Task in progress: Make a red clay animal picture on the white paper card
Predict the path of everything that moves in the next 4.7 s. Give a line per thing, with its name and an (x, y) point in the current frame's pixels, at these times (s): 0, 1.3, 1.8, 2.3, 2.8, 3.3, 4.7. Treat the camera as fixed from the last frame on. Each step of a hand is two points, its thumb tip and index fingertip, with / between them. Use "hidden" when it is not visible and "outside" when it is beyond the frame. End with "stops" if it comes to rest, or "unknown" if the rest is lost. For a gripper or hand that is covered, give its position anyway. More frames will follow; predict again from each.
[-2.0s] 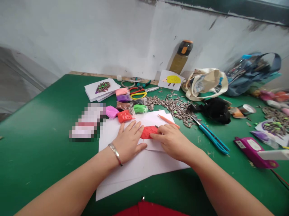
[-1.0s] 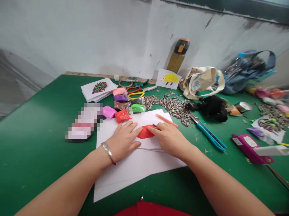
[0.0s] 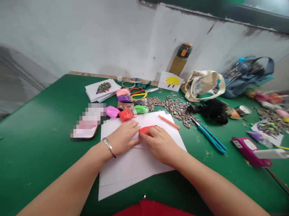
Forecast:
left hand: (141, 141)/(142, 134) (141, 141)/(142, 133) (141, 141)/(142, 132) (140, 141)/(142, 132) (140, 141)/(143, 127) (141, 144)/(145, 131) (141, 144)/(145, 131)
right hand: (149, 141)/(142, 138) (143, 144)/(141, 138) (145, 142)/(141, 137) (148, 148)/(144, 141) (162, 129)/(157, 123) (160, 134)/(154, 131) (158, 140)/(153, 133)

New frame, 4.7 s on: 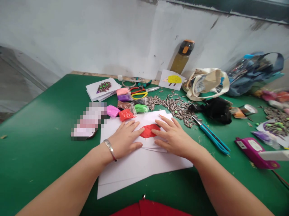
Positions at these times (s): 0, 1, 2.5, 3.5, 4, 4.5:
left hand: (141, 144)/(145, 131) (148, 147)/(151, 136) (147, 148)/(150, 142) (146, 147)/(151, 143) stops
right hand: (158, 140)/(152, 133) (157, 143)/(153, 136) (155, 142)/(152, 134) (163, 138)/(160, 132) (168, 129)/(163, 127) (164, 124)/(161, 129)

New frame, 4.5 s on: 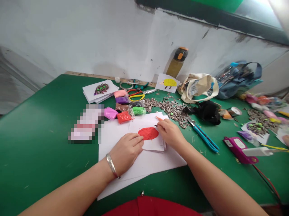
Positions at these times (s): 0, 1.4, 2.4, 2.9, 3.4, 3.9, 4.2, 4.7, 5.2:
dark sunflower seed: (156, 125) hidden (156, 140) (158, 130) stops
right hand: (161, 126)/(158, 130) (158, 128)/(157, 131) (161, 139)/(161, 143) (163, 130)/(162, 135) (163, 139)/(156, 138) (165, 141)/(156, 138) (165, 140)/(157, 137) (165, 141)/(158, 141) (166, 133)/(159, 131)

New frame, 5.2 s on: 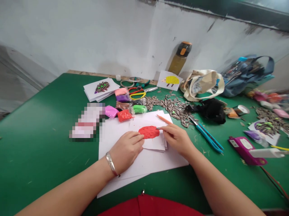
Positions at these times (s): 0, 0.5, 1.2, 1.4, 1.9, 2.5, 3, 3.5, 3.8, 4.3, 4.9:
right hand: (166, 132)/(159, 130) (163, 134)/(161, 136) (162, 134)/(159, 139) (164, 129)/(162, 133) (162, 128)/(161, 132) (160, 125)/(157, 129) (157, 124)/(154, 128) (155, 123)/(152, 127) (152, 122)/(149, 126) (146, 124)/(144, 129) (142, 126)/(142, 131)

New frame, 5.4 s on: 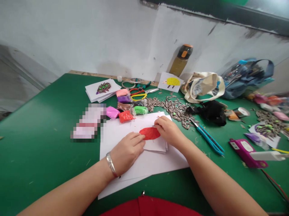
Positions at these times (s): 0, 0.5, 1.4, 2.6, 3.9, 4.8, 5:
left hand: (144, 148)/(149, 145) (142, 142)/(146, 137) (144, 144)/(145, 138) (141, 144)/(141, 136) (104, 130)/(102, 123) (144, 155)/(146, 141) (143, 155)/(146, 140)
right hand: (159, 124)/(156, 128) (158, 128)/(155, 131) (162, 124)/(160, 129) (158, 138)/(151, 137) (165, 135)/(154, 132) (167, 139)/(155, 139) (167, 138)/(156, 139)

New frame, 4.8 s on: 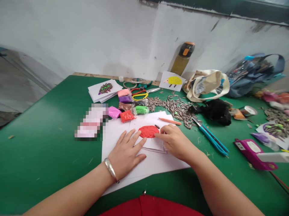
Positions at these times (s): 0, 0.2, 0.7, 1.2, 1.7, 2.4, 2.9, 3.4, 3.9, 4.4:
left hand: (144, 154)/(147, 140) (144, 154)/(147, 139) (144, 155)/(147, 140) (143, 154)/(145, 142) (142, 151)/(143, 142) (140, 150)/(142, 142) (139, 150)/(142, 142) (139, 151)/(142, 144) (140, 151)/(142, 144) (135, 147)/(139, 142)
right hand: (167, 138)/(156, 138) (168, 138)/(157, 139) (168, 138)/(158, 141) (155, 141)/(145, 139) (153, 146)/(144, 142) (152, 145)/(142, 141) (151, 145)/(142, 138) (158, 145)/(147, 138) (159, 145)/(150, 142) (145, 145)/(139, 143)

